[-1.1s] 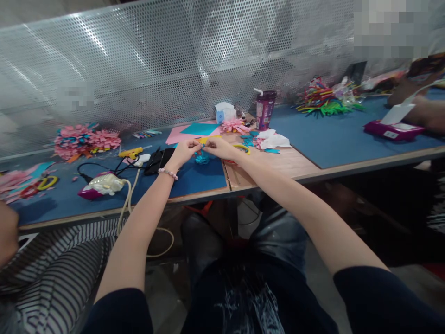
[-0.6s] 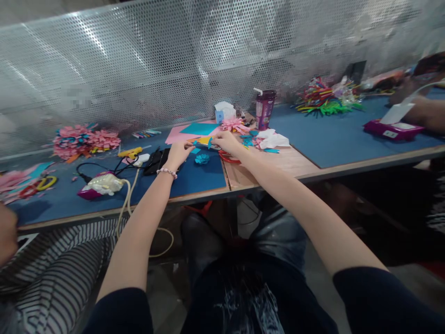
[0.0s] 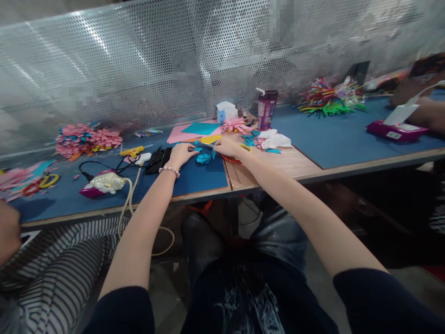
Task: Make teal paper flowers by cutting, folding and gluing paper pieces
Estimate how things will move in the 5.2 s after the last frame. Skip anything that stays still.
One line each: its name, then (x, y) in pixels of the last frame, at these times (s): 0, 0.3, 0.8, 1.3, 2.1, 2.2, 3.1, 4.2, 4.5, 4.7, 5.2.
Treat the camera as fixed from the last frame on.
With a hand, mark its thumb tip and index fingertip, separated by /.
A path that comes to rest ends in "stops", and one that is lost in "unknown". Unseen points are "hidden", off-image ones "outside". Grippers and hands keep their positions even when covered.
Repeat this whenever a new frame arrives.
small teal paper petal: (197, 148) (197, 142) (201, 145) (206, 148) (207, 147) (206, 147) (205, 147) (208, 142) stops
left hand: (200, 152)/(197, 150) (200, 145)/(199, 144) (205, 146)/(206, 143) stops
right hand: (216, 148)/(218, 153) (214, 146)/(212, 145) (210, 144)/(203, 141) (211, 155)/(211, 154) (207, 142)/(207, 143) (207, 144)/(206, 144) (206, 147)/(208, 143) (206, 149)/(207, 147) stops

